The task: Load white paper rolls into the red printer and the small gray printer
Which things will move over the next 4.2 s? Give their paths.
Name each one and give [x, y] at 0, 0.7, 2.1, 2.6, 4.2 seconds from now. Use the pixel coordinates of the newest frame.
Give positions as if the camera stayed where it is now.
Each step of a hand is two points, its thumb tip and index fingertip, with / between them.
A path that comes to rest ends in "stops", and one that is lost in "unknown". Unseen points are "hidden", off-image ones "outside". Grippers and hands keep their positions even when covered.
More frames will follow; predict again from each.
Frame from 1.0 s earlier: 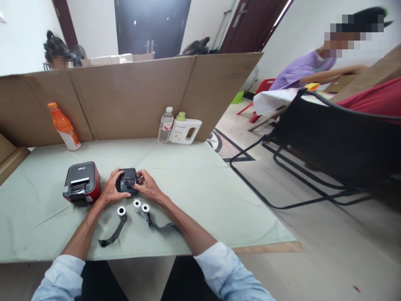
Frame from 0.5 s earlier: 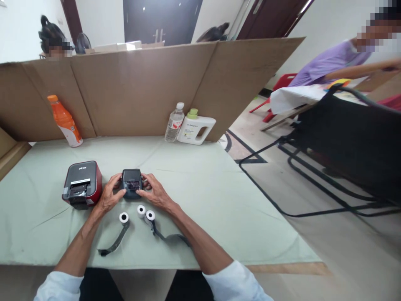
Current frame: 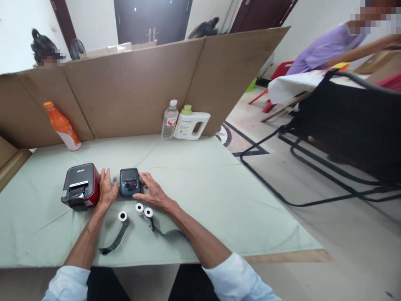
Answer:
left hand: [114, 182]/[110, 169] [117, 189]/[119, 178] stops

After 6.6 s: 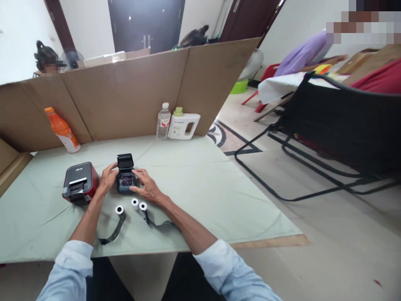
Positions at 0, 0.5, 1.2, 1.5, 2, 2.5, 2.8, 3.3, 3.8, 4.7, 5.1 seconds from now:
small white paper roll: [135, 203] [135, 203] [135, 203] [135, 203] [135, 203] [135, 203] [135, 203] [135, 203] [129, 200] [127, 184] [125, 171]
thin roll with black strip: [126, 177] [126, 176] [124, 171] [122, 165] [125, 180] [150, 188] [163, 201] [160, 205] stops
left hand: [119, 169]/[119, 164] [121, 179]/[125, 174] [125, 176]/[126, 172] [123, 170]/[125, 169] [120, 182]/[124, 183] [146, 189]/[154, 186] [158, 203]/[169, 206] [128, 203]/[135, 193] [124, 204]/[132, 200] [124, 188]/[126, 182] [120, 173]/[125, 169]
right hand: [130, 188]/[130, 171] [129, 178]/[127, 176] [126, 168]/[123, 172] [123, 162]/[122, 167] [133, 181]/[129, 182] [167, 199]/[165, 202] [177, 214]/[174, 216] [179, 218]/[177, 209] [172, 214]/[169, 208] [135, 194]/[129, 192] [130, 176]/[127, 175]

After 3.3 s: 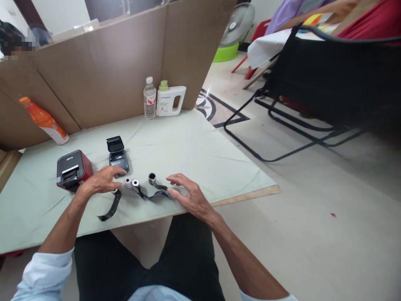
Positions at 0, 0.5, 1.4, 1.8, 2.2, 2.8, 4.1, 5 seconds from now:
small gray printer: [118, 159] [118, 159] [118, 159] [118, 159] [118, 159] [118, 159] [114, 168] [115, 166]
small white paper roll: [128, 182] [121, 181] [118, 167] [115, 156] [116, 156] [116, 160] hidden hidden
left hand: [121, 184]/[127, 174] [117, 185]/[125, 181] [116, 171]/[117, 165] [111, 159]/[116, 154] [113, 159]/[117, 155] [109, 162]/[117, 156] [113, 168]/[117, 163] [113, 166]/[116, 159]
right hand: [168, 189]/[165, 181] [161, 186]/[157, 181] [127, 175]/[120, 174] [121, 159]/[118, 160] [122, 162]/[118, 162] [120, 165]/[120, 167] [119, 163]/[119, 164] [119, 168]/[122, 170]

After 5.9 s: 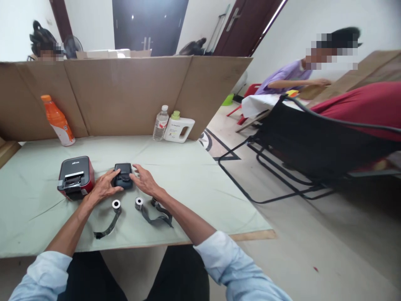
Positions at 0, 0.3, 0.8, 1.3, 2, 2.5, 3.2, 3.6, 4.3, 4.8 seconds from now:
small gray printer: [123, 176] [128, 172] [160, 173] stops
red and black printer: [76, 176] [76, 176] [76, 176] [76, 176] [77, 178] [121, 172] [124, 173] stops
left hand: [122, 189]/[121, 171] [125, 186]/[128, 166] [156, 185]/[160, 165] [105, 162]/[104, 149] [71, 179]/[72, 177] [119, 174]/[118, 168] [113, 176]/[116, 165] [112, 179]/[114, 168] [113, 185]/[114, 176] [114, 185]/[114, 177]
right hand: [130, 175]/[129, 166] [135, 170]/[132, 163] [168, 169]/[165, 166] [179, 183]/[175, 183] [79, 185]/[80, 181] [128, 175]/[127, 178] [135, 179]/[128, 172] [136, 179]/[128, 170] [133, 187]/[130, 168] [133, 187]/[131, 167]

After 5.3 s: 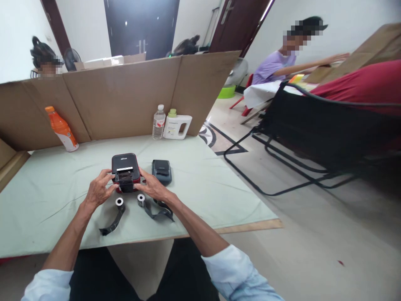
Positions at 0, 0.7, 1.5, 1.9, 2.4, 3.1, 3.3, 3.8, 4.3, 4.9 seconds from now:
white roll with long black strip: hidden [124, 170] [125, 170] [122, 165] [125, 165] [171, 194] [168, 194] [158, 195] stops
left hand: [116, 184]/[116, 178] [116, 184]/[116, 177] [120, 171]/[124, 172] [123, 170]/[124, 168] [123, 164]/[125, 163] unknown
right hand: [134, 185]/[132, 167] [134, 186]/[131, 168] [129, 171]/[122, 168] [123, 156]/[126, 162] [128, 147]/[129, 154] [195, 208]/[197, 214] [192, 209]/[192, 215] [183, 217]/[182, 218] [209, 225]/[196, 216] [144, 217]/[138, 207]

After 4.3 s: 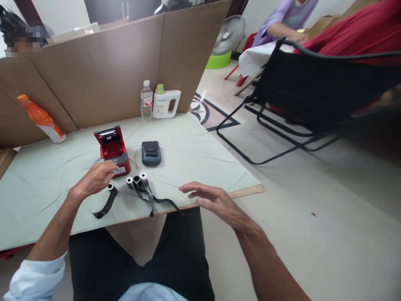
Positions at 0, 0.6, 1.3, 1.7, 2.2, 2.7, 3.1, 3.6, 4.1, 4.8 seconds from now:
red and black printer: [113, 154] [113, 154] [113, 154] [113, 154] [113, 154] [110, 158] stops
white roll with black strip: [111, 188] [107, 190] [105, 162] [109, 155] [111, 158] [112, 162] [113, 163] hidden hidden hidden
left hand: [114, 174]/[123, 172] [107, 192]/[113, 189] [98, 165]/[103, 159] [105, 156]/[109, 149] [106, 157]/[112, 151] [97, 145]/[95, 130] [107, 166]/[105, 151] [109, 173]/[110, 159] [111, 174]/[110, 157] [111, 174]/[103, 154]
right hand: [192, 199]/[181, 192] [130, 200]/[125, 192] [113, 184]/[114, 166] [112, 164]/[111, 161] [114, 165]/[113, 163] [115, 169]/[113, 166] [117, 173]/[114, 171] [121, 172]/[118, 172] [123, 162]/[120, 156] [123, 166]/[119, 151]

